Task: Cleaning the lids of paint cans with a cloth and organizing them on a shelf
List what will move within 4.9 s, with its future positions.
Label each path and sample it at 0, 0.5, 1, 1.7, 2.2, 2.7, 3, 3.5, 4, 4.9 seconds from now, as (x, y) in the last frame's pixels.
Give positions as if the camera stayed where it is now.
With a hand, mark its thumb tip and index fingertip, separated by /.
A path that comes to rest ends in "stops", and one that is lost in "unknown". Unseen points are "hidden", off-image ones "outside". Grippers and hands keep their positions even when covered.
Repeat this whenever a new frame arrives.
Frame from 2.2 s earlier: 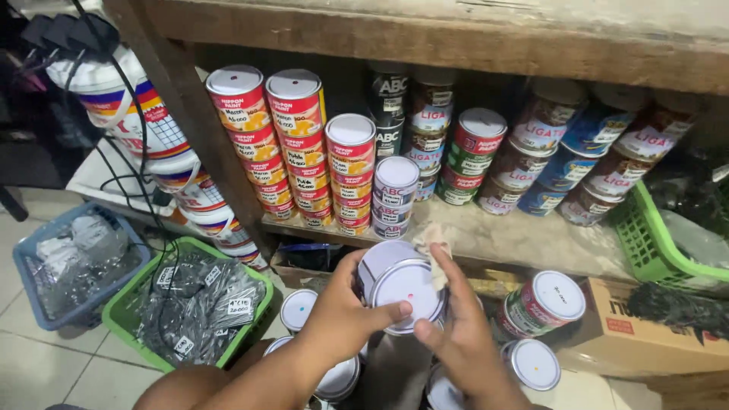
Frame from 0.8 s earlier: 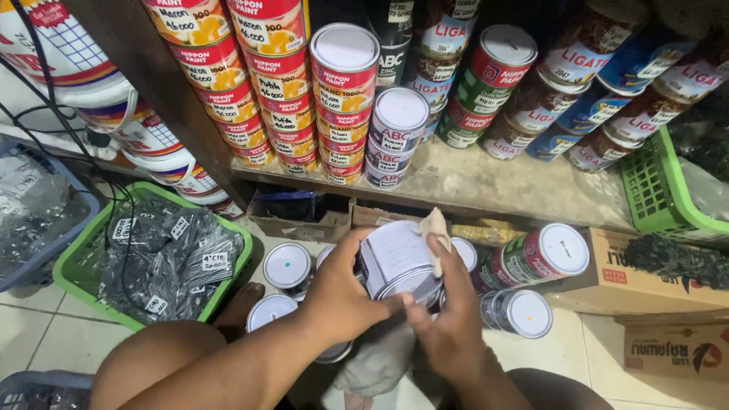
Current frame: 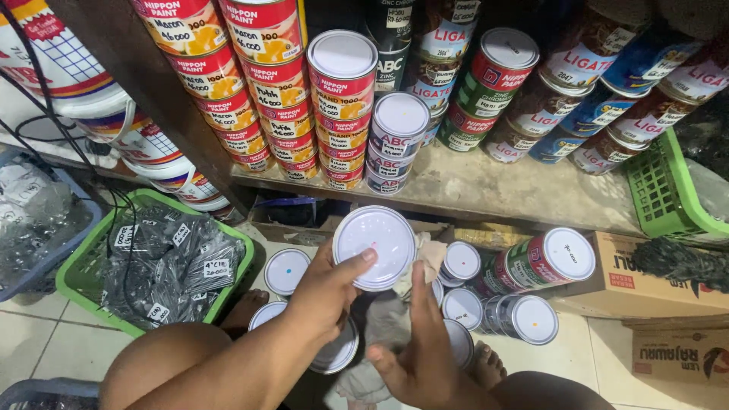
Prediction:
white ABC paint can with pink dot on lid: (374, 251) (397, 287) (369, 249) (399, 317) (372, 259) (371, 253) (355, 239) (368, 254) (361, 249) (358, 248)
beige-grey cleaning cloth: (393, 319) (383, 348) (393, 306) (378, 373) (385, 327) (381, 338) (391, 291) (381, 331) (385, 315) (376, 314)
left hand: (373, 254)/(370, 234) (392, 289)/(388, 265) (367, 253)/(361, 238) (387, 299)/(397, 292) (359, 249)/(369, 240) (367, 253)/(375, 241) (346, 237)/(364, 234) (359, 250)/(376, 242) (356, 251)/(372, 242) (361, 257)/(343, 237)
right hand: (375, 350)/(422, 270) (427, 319)/(425, 248) (376, 349)/(415, 267) (411, 296)/(401, 267) (405, 323)/(418, 258) (385, 319)/(418, 243) (339, 363)/(383, 274) (375, 325)/(404, 247) (354, 333)/(392, 256) (362, 323)/(387, 260)

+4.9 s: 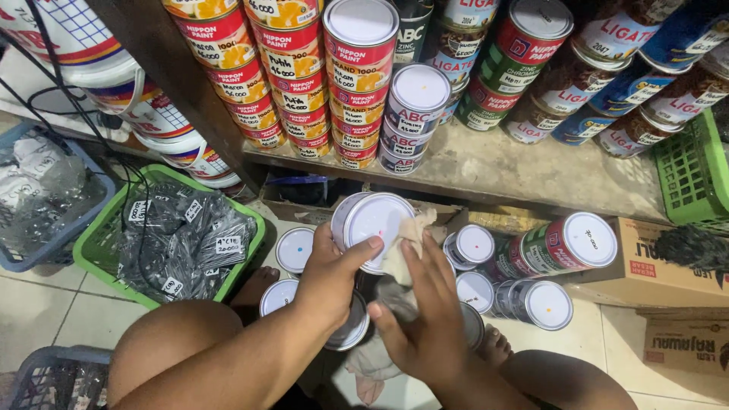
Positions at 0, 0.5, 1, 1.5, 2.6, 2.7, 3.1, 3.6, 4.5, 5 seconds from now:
white ABC paint can with pink dot on lid: (372, 230) (386, 258) (393, 247) (397, 265) (399, 282) (397, 275) (380, 245) (384, 231) (379, 232) (379, 237)
beige-grey cleaning cloth: (391, 298) (394, 321) (396, 327) (392, 337) (396, 345) (396, 341) (396, 327) stops
left hand: (376, 240)/(357, 218) (398, 269)/(385, 242) (373, 229)/(375, 222) (377, 237)/(380, 240) (385, 230)/(389, 256) (383, 229)/(383, 248) (354, 232)/(355, 223) (380, 258)/(355, 236) (374, 267)/(343, 216) (378, 278)/(346, 225)
right hand: (376, 306)/(404, 244) (387, 308)/(389, 245) (433, 260)/(423, 241) (434, 254)/(431, 233) (426, 254)/(422, 242) (432, 252)/(430, 242) (422, 262)/(422, 264) (407, 282)/(410, 287) (422, 267)/(415, 265) (416, 268)/(411, 270)

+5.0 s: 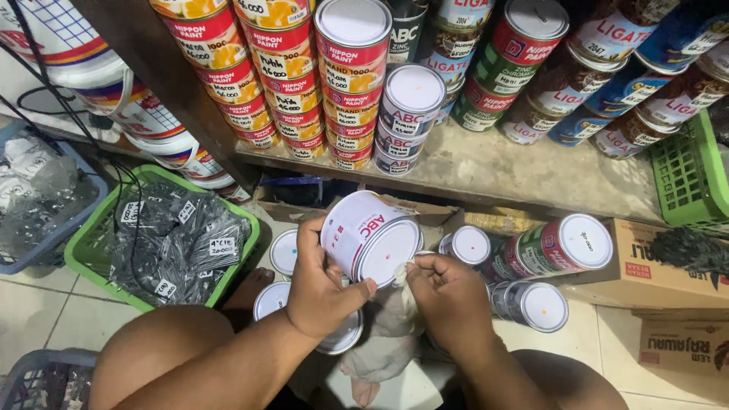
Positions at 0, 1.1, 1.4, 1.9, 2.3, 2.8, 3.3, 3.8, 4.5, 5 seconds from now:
white ABC paint can with pink dot on lid: (371, 238) (377, 273) (382, 261) (373, 227) (377, 238) (378, 281) (369, 224) (393, 281) (381, 259) (390, 278)
beige-grey cleaning cloth: (387, 328) (386, 344) (383, 343) (387, 324) (390, 321) (367, 352) (382, 296) (385, 345) (386, 329) (379, 344)
left hand: (370, 279)/(338, 226) (371, 294)/(369, 247) (386, 287)/(380, 240) (375, 261)/(342, 213) (373, 270)/(353, 221) (391, 280)/(382, 250) (375, 253)/(344, 201) (393, 290)/(386, 256) (356, 254)/(371, 223) (371, 258)/(380, 248)
right hand: (410, 269)/(404, 271) (407, 277)/(400, 256) (412, 266)/(398, 248) (408, 263)/(391, 280) (428, 255)/(416, 265) (393, 273)/(374, 254) (392, 281)/(416, 232) (401, 277)/(406, 229) (423, 258)/(419, 234) (431, 263)/(424, 241)

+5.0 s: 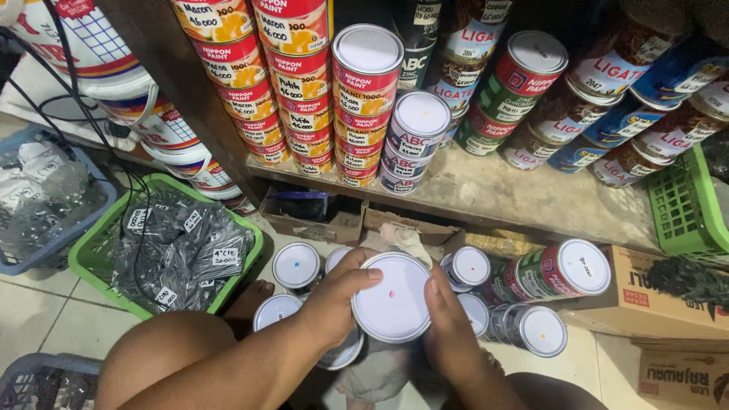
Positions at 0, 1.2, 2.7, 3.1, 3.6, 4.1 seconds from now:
white ABC paint can with pink dot on lid: (392, 296) (405, 295) (406, 304) (378, 250) (380, 260) (378, 265)
beige-grey cleaning cloth: (378, 362) (375, 359) (380, 362) (409, 290) (418, 289) (408, 299)
left hand: (374, 275)/(383, 265) (391, 290)/(384, 275) (400, 295)/(399, 276) (374, 253)/(365, 242) (373, 263)/(365, 248) (370, 266)/(365, 248)
right hand: (433, 283)/(426, 261) (415, 298)/(419, 249) (425, 281)/(417, 260) (394, 327)/(431, 261) (394, 353)/(429, 280) (387, 350)/(416, 298)

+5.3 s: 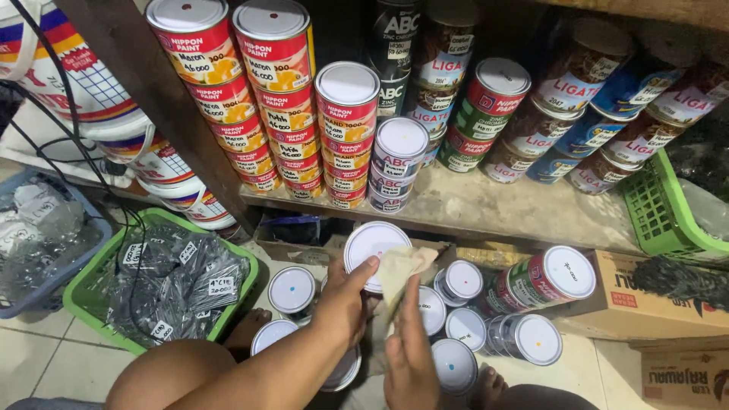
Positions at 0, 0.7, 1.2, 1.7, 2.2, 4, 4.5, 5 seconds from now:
white ABC paint can with pink dot on lid: (376, 255) (374, 263) (372, 265) (365, 261) (383, 286) (390, 315) (397, 351) (388, 315)
beige-grey cleaning cloth: (393, 290) (374, 314) (388, 320) (383, 317) (385, 356) (393, 371) (417, 283) (416, 275)
left hand: (374, 259)/(362, 252) (364, 263)/(361, 255) (367, 268)/(362, 258) (363, 261)/(362, 248) (379, 292)/(386, 267) (386, 319)/(384, 284) (388, 379)/(411, 315) (385, 326)/(382, 275)
right hand: (394, 337)/(413, 277) (373, 312)/(385, 309) (412, 291)/(414, 274) (389, 307)/(399, 295) (429, 274)/(417, 269) outside (412, 289)/(401, 281) (419, 283)/(411, 263)

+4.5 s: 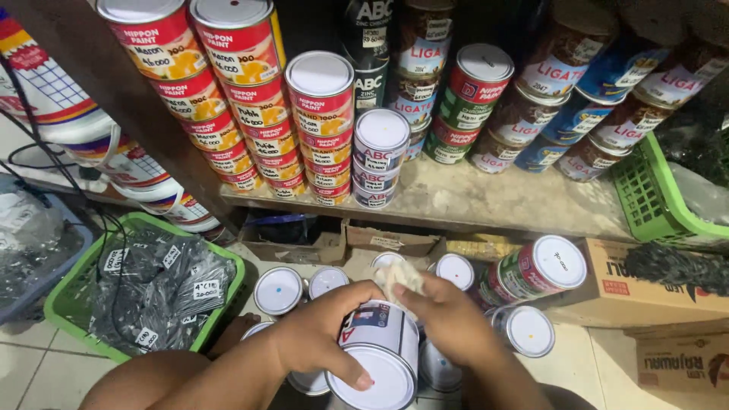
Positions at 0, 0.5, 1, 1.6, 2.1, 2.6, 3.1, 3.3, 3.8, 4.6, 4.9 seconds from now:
white ABC paint can with pink dot on lid: (376, 353) (369, 315) (352, 298) (369, 286) (357, 302) (347, 283) (381, 343) (369, 318) (362, 302) (367, 299) (387, 289)
beige-grey cleaning cloth: (400, 280) (398, 272) (375, 344) (378, 347) (364, 361) (378, 311) (368, 292) (373, 376) (375, 368) (365, 373) (373, 371)
left hand: (365, 384)/(392, 315) (365, 327)/(364, 273) (344, 290)/(352, 263) (364, 286)/(357, 274) (356, 291)/(351, 271) (342, 266)/(331, 257) (389, 329)/(383, 296) (370, 301)/(352, 264) (360, 287)/(354, 260) (365, 285)/(350, 258) (388, 304)/(372, 268)
right hand: (394, 287)/(383, 279) (401, 280)/(393, 260) (380, 323)/(387, 260) (393, 277)/(398, 249) (363, 319)/(372, 249) (361, 326)/(399, 281) (387, 319)/(361, 285) (391, 313)/(384, 264) (392, 341)/(392, 257) (372, 301)/(388, 255) (407, 275)/(408, 256)

